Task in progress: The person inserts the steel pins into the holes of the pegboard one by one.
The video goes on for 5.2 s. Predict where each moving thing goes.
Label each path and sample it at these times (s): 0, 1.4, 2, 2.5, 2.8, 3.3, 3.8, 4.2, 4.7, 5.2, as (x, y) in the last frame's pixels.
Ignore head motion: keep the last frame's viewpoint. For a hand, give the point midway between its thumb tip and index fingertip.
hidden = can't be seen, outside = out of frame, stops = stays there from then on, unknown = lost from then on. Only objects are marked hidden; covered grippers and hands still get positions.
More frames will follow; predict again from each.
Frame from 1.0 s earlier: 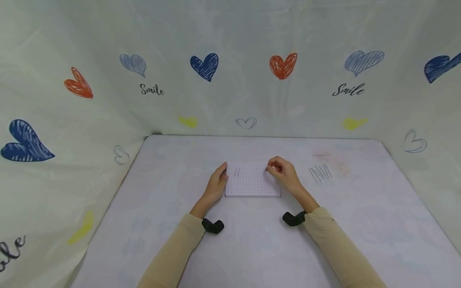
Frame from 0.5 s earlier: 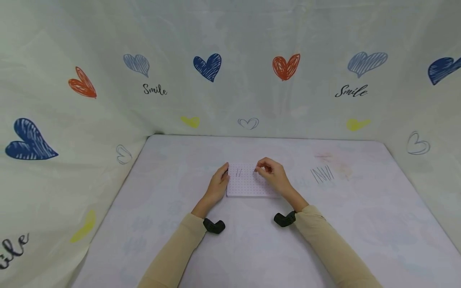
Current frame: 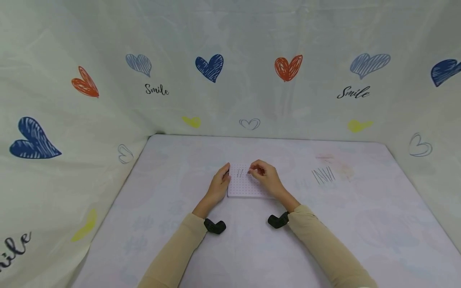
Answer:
right hand: (247, 171) (244, 174) (255, 172) (267, 170) (276, 170) (290, 170) (304, 169) (311, 171) (314, 173) (315, 174)

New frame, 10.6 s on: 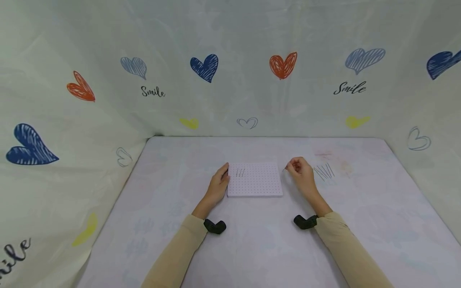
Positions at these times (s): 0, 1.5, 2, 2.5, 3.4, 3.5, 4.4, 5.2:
steel pin: (285, 168) (253, 171) (249, 172) stops
right hand: (289, 165) (254, 169) (250, 170) (248, 171) (246, 173) (247, 173) (261, 170) (280, 167)

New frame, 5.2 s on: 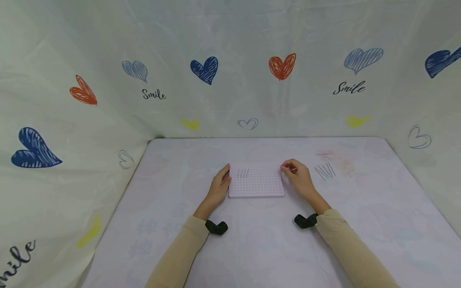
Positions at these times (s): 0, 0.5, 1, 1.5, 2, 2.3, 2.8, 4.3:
right hand: (281, 167) (297, 167) (309, 167) (315, 169) (320, 170) (322, 171) stops

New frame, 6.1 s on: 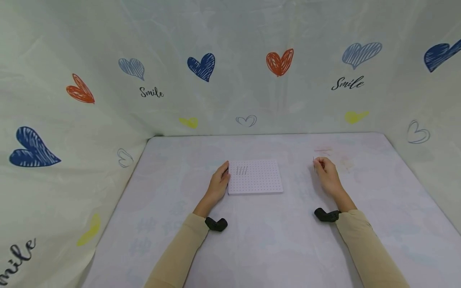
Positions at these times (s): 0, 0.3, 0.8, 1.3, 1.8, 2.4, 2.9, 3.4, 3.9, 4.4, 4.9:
steel pin: (314, 166) (311, 165) (306, 165) (294, 166) (282, 167) (268, 167) (259, 167) (253, 169) (250, 170) stops
right hand: (315, 162) (314, 162) (310, 161) (298, 162) (285, 163) (271, 164) (261, 165) (254, 167) (251, 168) stops

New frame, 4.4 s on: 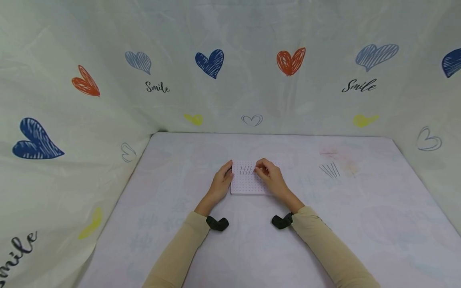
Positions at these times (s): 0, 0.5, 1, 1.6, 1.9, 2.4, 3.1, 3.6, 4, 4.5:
right hand: (253, 169) (252, 170) (253, 171) (262, 169) (268, 169) (281, 166) (298, 163) (311, 164) (319, 166) (324, 166)

